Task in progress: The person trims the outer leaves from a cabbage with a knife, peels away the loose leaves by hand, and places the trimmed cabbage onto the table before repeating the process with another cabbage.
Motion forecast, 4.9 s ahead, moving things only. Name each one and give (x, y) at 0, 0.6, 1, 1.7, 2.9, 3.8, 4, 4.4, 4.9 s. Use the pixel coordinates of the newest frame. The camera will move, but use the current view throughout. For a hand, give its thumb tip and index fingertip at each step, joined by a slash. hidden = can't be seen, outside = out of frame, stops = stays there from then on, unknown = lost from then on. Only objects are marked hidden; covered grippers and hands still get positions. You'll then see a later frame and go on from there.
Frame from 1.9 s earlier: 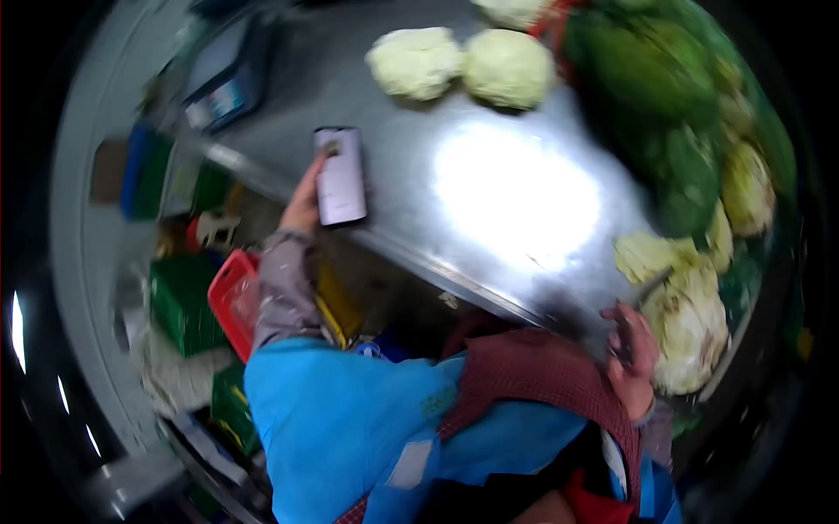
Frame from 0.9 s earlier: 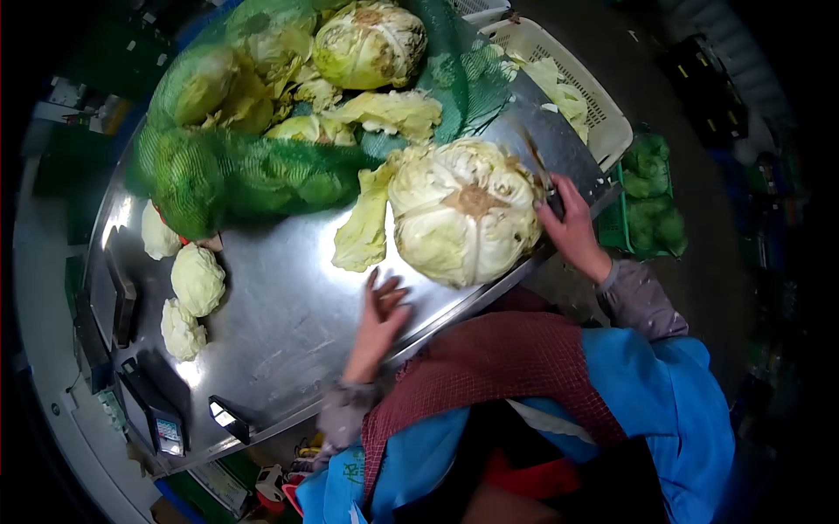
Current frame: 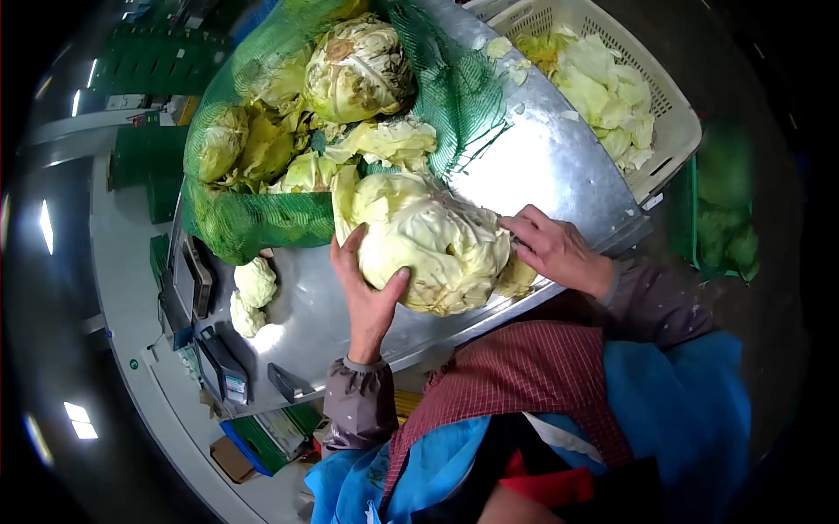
curved knife: hidden hidden hidden hidden (457, 152) (508, 133) (528, 127) (555, 119) (420, 209)
large pale cabbage: (430, 246) (390, 234) (366, 243) (375, 228) (353, 315) (368, 286) (375, 281) (374, 291) (381, 283)
pale cabbage leaf: hidden hidden hidden hidden hidden (436, 157) (495, 138) (583, 74) (578, 93)
left hand: (407, 271)/(359, 230) (393, 255)/(353, 223) (414, 242)/(364, 213) (337, 202)/(339, 188) (369, 330)/(347, 284) (422, 295)/(374, 263) (387, 290)/(361, 250) (425, 276)/(355, 239) (447, 253)/(372, 212)
right hand: (518, 249)/(504, 221) (493, 231)/(481, 212) (495, 221)/(484, 203) (479, 203)/(462, 185) (451, 152)/(464, 133) (444, 180)/(428, 148) (491, 153)/(495, 117) (559, 141)/(568, 110) (461, 226)/(419, 205)

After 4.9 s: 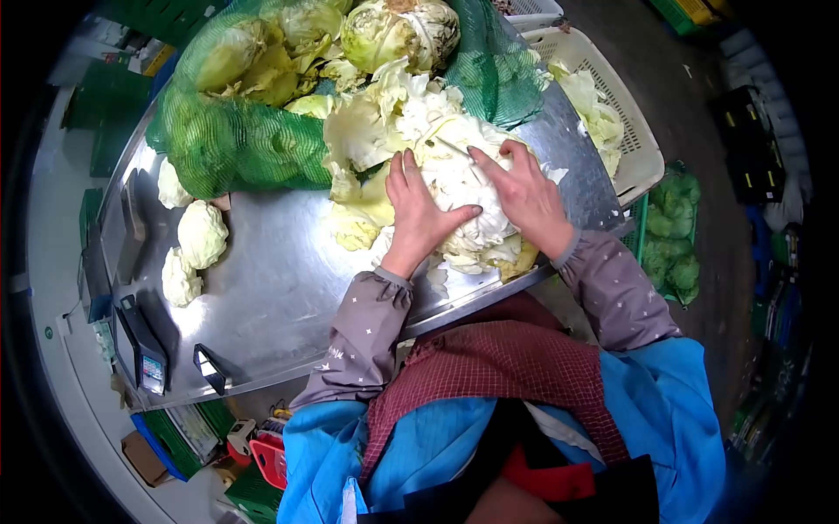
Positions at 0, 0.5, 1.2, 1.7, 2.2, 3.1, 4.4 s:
curved knife: (469, 156) (493, 98) (454, 130) (480, 88) (518, 140) (546, 123) (576, 194)
large pale cabbage: (469, 196) (475, 189) (470, 185) (477, 177) (483, 182) (489, 171) (482, 174)
left hand: (474, 211)/(404, 154) (472, 213)/(409, 148) (474, 192)/(409, 141) (485, 210)/(415, 155) (476, 202)/(416, 141) (488, 197)/(450, 146) (473, 205)/(421, 148)
right hand: (504, 181)/(474, 150) (519, 114)/(501, 98) (496, 147)/(456, 124) (484, 101)/(478, 71) (529, 175)/(526, 139) (526, 143)/(538, 115) (553, 211)/(561, 200)

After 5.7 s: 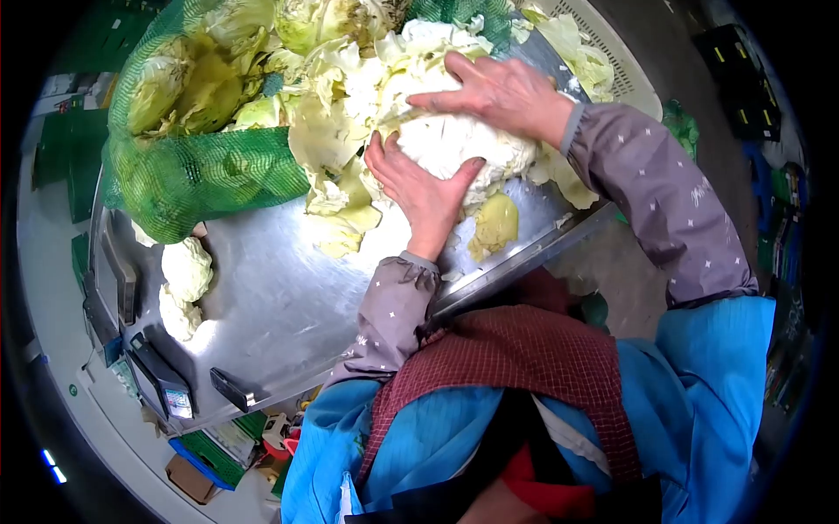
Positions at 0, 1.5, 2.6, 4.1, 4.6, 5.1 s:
curved knife: (417, 106) hidden hidden (438, 135) (452, 148) (470, 165)
large pale cabbage: (461, 147) (454, 121) (477, 125) (453, 257) (373, 226) (413, 210)
bunch of loose cabbage leaves: (422, 63) (422, 63) (422, 63) (468, 109) (491, 98) (516, 84)
left hand: (480, 164)/(394, 136) (460, 170)/(396, 105) (478, 170)/(416, 104) (461, 281)/(493, 239) (322, 261)/(339, 247) (393, 238)/(390, 236)
right hand: (466, 89)/(411, 97) (511, 109)/(509, 64) (501, 69)/(517, 34) (447, 166)/(439, 127) (500, 129)/(489, 100) (463, 212)/(468, 167)

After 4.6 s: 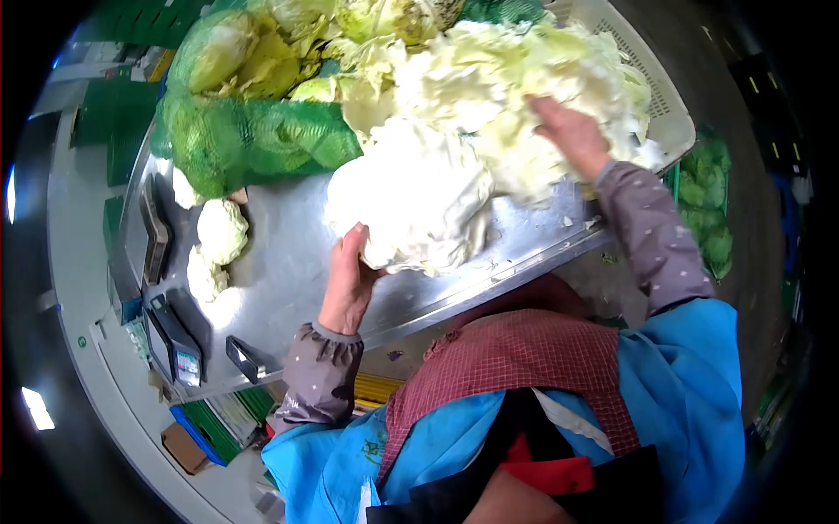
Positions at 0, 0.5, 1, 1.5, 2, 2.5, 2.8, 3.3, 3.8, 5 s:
curved knife: (493, 138) (508, 152) (514, 176) (498, 146) (522, 143) (493, 157) (483, 121) (506, 153) (530, 117) (538, 189)
large pale cabbage: (413, 199) (452, 190) (464, 179) (463, 171) (460, 183) (466, 196) (475, 189) (475, 199) (482, 202) (511, 227)
bunch of loose cabbage leaves: (531, 98) (555, 87) stops
left hand: (362, 222)/(378, 217) (431, 212)/(428, 216) (451, 178)/(399, 158) (448, 162)/(406, 144) (458, 200)/(388, 162) (470, 213)/(405, 180) (468, 218)/(417, 197) (460, 220)/(412, 200) (468, 218)/(423, 202) (518, 236)/(487, 210)
right hand: (539, 128)/(529, 99) (499, 193)/(506, 156) (542, 202)/(539, 181) (538, 163)/(532, 153) (529, 167)/(535, 156) (521, 190)/(501, 160) (512, 148)/(494, 123) (534, 179)/(510, 151) (531, 161)/(537, 119) (571, 218)/(549, 186)

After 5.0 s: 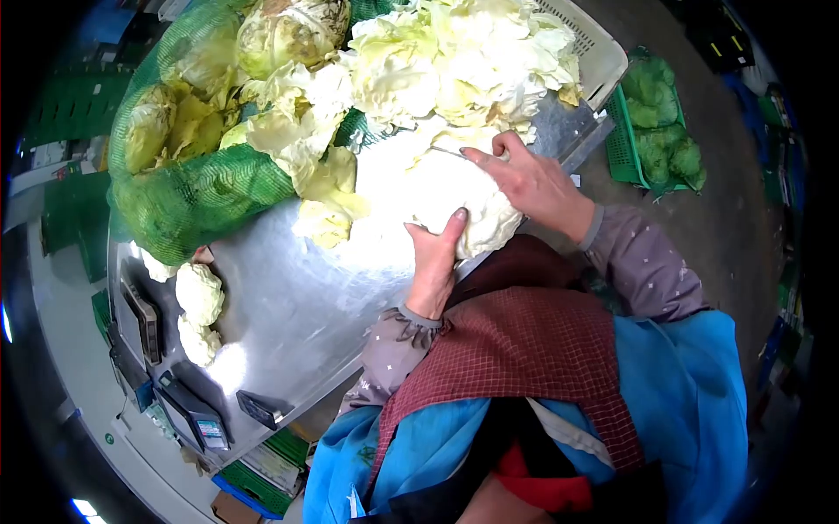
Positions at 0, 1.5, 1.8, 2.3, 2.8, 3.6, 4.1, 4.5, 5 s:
curved knife: (461, 156) (477, 123) (468, 95) (373, 189) (436, 85) (499, 158) (466, 155) (429, 143) (491, 83)
large pale cabbage: (452, 203) (389, 217) (352, 231) (363, 240) (378, 299) (451, 269) (422, 213) (423, 191) (504, 181)
left hand: (460, 209)/(425, 194) (379, 285)/(352, 234) (318, 322)/(323, 252) (339, 253)/(348, 205) (337, 259)/(361, 219) (383, 286)/(396, 254) (382, 232)/(385, 208) (409, 193)/(398, 177) (465, 219)/(441, 157)
right hand: (507, 172)/(471, 149) (477, 178)/(462, 126) (456, 158)/(415, 92) (387, 255)/(368, 164) (433, 130)/(434, 116) (494, 238)/(465, 175) (505, 186)/(468, 149) (486, 169)/(437, 142) (452, 99)/(459, 88)

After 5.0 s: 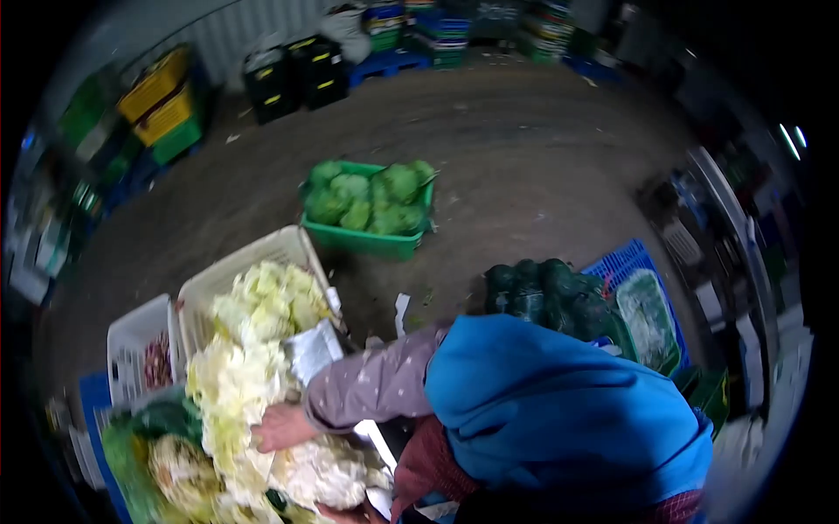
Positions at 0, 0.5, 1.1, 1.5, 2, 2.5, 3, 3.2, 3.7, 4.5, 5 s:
curved knife: (268, 434) (245, 379) (250, 486) (238, 461) outside (314, 520) (335, 516) (300, 471) (234, 349) (179, 424) (301, 442)
large pale cabbage: (325, 472) (294, 476) (286, 509) (356, 483) (382, 520) outside outside hidden hidden hidden hidden
yellow-green cabbage with browned base: (182, 474) (182, 474) (182, 474) (182, 474) (182, 474) (182, 474) (182, 474) (182, 474) (187, 474) (201, 475) (311, 500)
bunch of loose cabbage leaves: (240, 397) (240, 397) (240, 397) (240, 397) (240, 397) (240, 397) (273, 398) (263, 367) (225, 313) (237, 325) (237, 325)
left hand: (354, 483)/(308, 482) (344, 465)/(302, 455) (332, 493)/(296, 485) (344, 500)/(313, 492) (367, 517)/(339, 517) outside outside unknown
right hand: (276, 449)/(270, 440) (262, 391)/(265, 383) (295, 520)/(249, 480) (267, 475)/(256, 467) outside outside/(338, 523) (351, 521)/(340, 514) (316, 455)/(305, 452) (243, 365)/(240, 357) (182, 439)/(188, 435) (297, 447)/(320, 451)

